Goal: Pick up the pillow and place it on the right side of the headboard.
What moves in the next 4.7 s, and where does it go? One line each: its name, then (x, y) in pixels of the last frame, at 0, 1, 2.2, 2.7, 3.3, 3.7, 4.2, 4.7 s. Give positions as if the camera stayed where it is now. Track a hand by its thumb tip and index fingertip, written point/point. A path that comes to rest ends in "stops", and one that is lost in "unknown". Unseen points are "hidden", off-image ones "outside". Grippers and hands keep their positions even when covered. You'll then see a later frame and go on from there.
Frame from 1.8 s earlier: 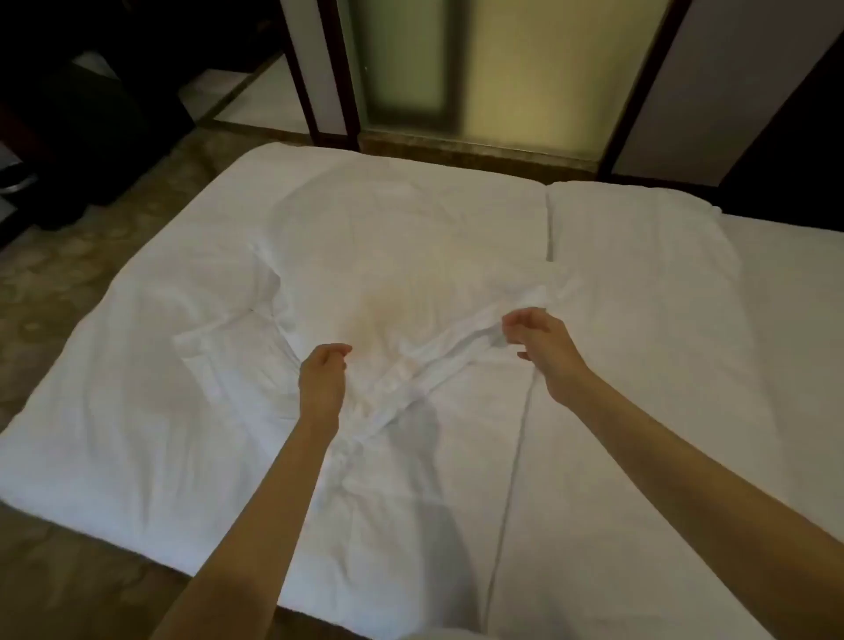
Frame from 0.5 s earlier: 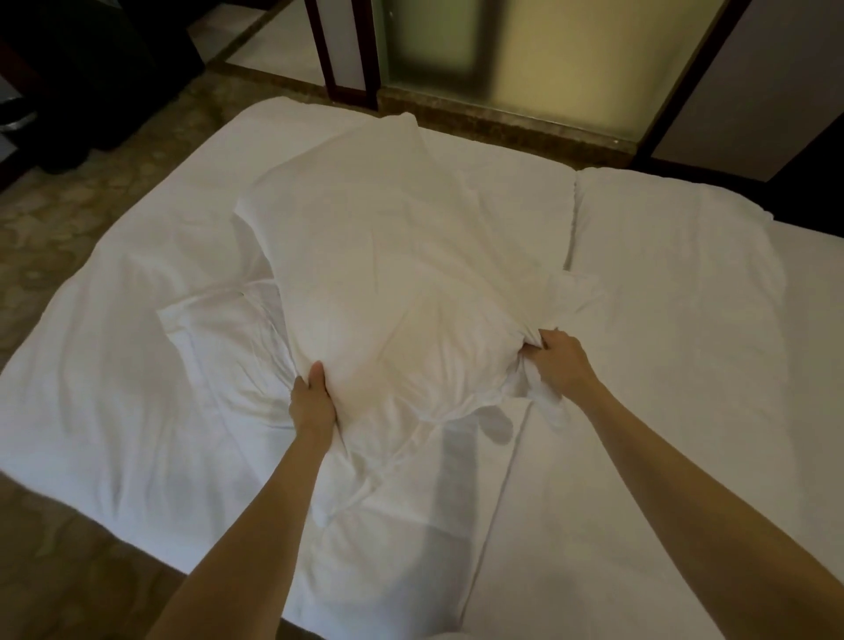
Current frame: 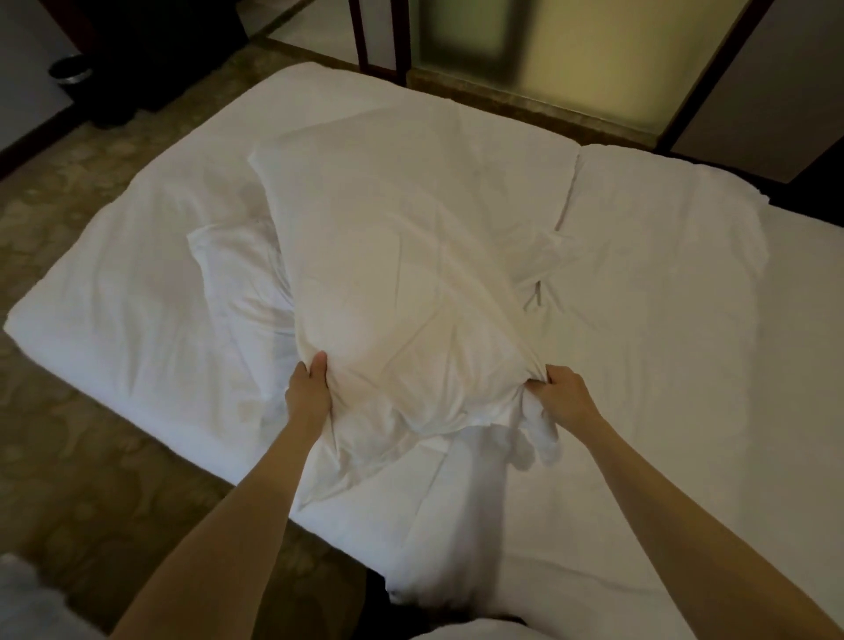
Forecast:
plump white pillow: (396, 284) (426, 353) (558, 374) outside outside outside outside outside
left hand: (317, 353)/(318, 365) (339, 427)/(342, 433) (475, 282)/(497, 294) outside outside outside outside outside
right hand: (531, 383)/(530, 394) (572, 434)/(570, 430) (701, 332)/(726, 375) outside outside outside outside outside

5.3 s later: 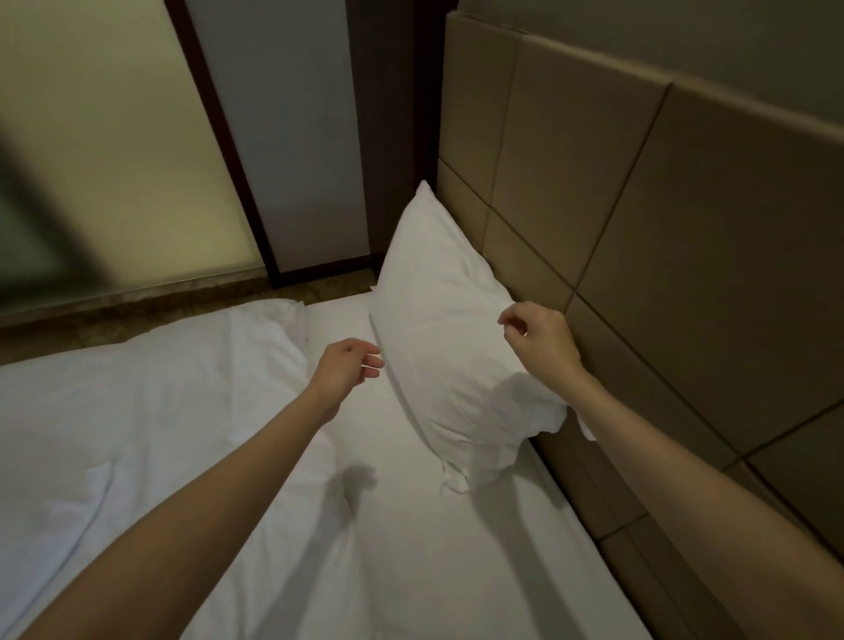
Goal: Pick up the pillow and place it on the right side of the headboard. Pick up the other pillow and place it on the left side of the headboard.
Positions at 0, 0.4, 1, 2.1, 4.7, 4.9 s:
white pillow with flanged edge: (40, 528) (40, 528) (40, 528) (40, 528) (128, 636) (91, 607)
left hand: (356, 346)/(378, 352) (174, 460)/(213, 460) outside outside outside outside
right hand: (511, 324)/(500, 323) (386, 435)/(367, 438) outside outside outside outside

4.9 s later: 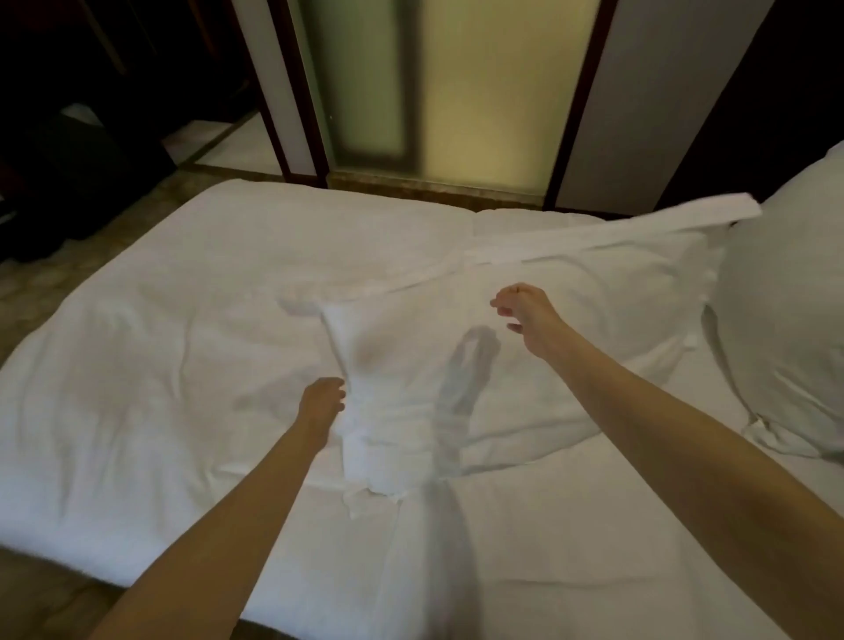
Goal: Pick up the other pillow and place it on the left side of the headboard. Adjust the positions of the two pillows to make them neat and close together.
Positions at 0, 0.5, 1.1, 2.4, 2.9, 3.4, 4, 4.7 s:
white pillow with flanged edge: (514, 356) (514, 356) (483, 342) outside outside outside outside outside
left hand: (339, 386)/(347, 386) (376, 374)/(379, 374) (392, 373)/(395, 364) (687, 435)/(682, 420) outside outside (839, 409)/outside outside
right hand: (494, 306)/(500, 298) (513, 371)/(517, 373) (486, 373)/(494, 373) outside outside outside outside outside

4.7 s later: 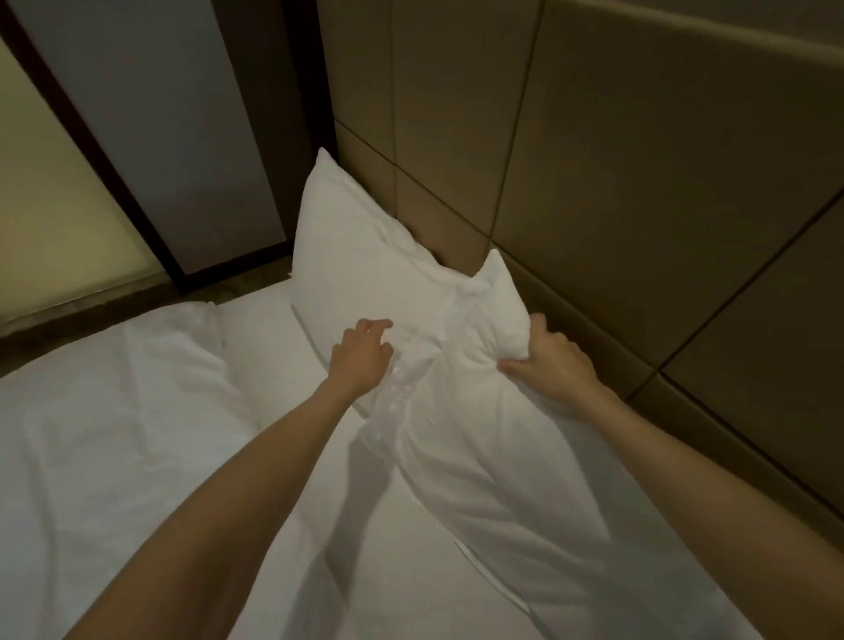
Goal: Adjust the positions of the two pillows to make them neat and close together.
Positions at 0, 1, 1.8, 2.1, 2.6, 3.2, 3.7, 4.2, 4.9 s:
plump white pillow: (369, 277) (369, 270) (375, 282) (371, 284) (361, 278) (380, 297) stops
white pillow with flanged edge: (547, 482) (533, 416) (530, 425) stops
left hand: (385, 339)/(387, 320) (335, 186)/(325, 189) (427, 328)/(414, 282) (396, 366)/(372, 342) (392, 346)/(334, 320) (385, 381)/(363, 345) (391, 380)/(367, 355) (389, 417)/(395, 410) (377, 546)/(398, 545)
right hand: (498, 359)/(526, 328) (533, 327)/(546, 315) (522, 328)/(520, 289) (434, 293)/(458, 262) (366, 189)/(375, 183) (465, 255)/(473, 253) (492, 328)/(489, 292) (591, 421)/(613, 392) (685, 573)/(668, 563)

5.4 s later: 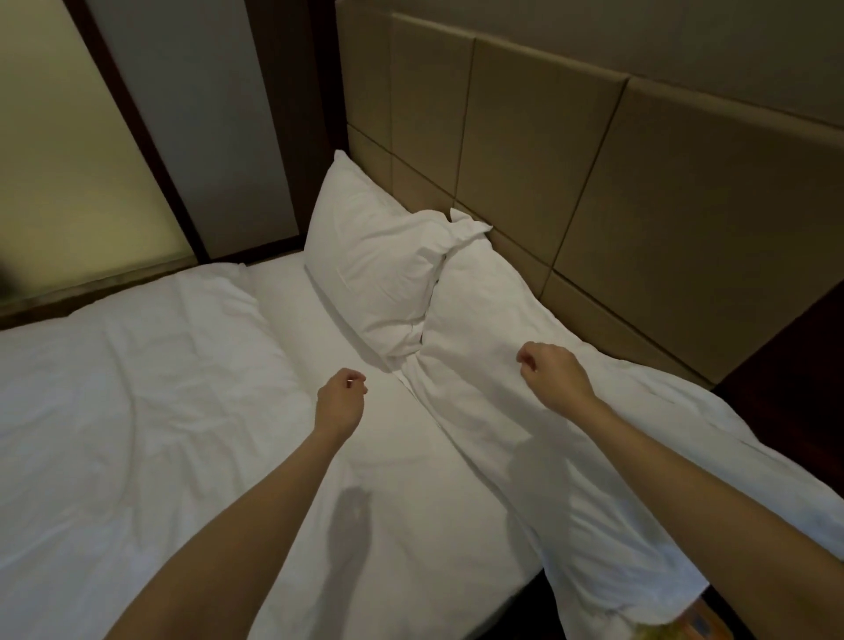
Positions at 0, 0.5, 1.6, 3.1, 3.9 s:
white pillow with flanged edge: (580, 429) (580, 429) (552, 420) (531, 391) (551, 402)
left hand: (350, 383)/(363, 380) (373, 361)/(374, 360) (406, 382)/(412, 391) (406, 356)/(396, 351) (390, 334)/(387, 325)
right hand: (528, 361)/(520, 360) (478, 302)/(477, 279) (472, 296)/(490, 290) (503, 281)/(516, 281) (530, 328)/(527, 300)

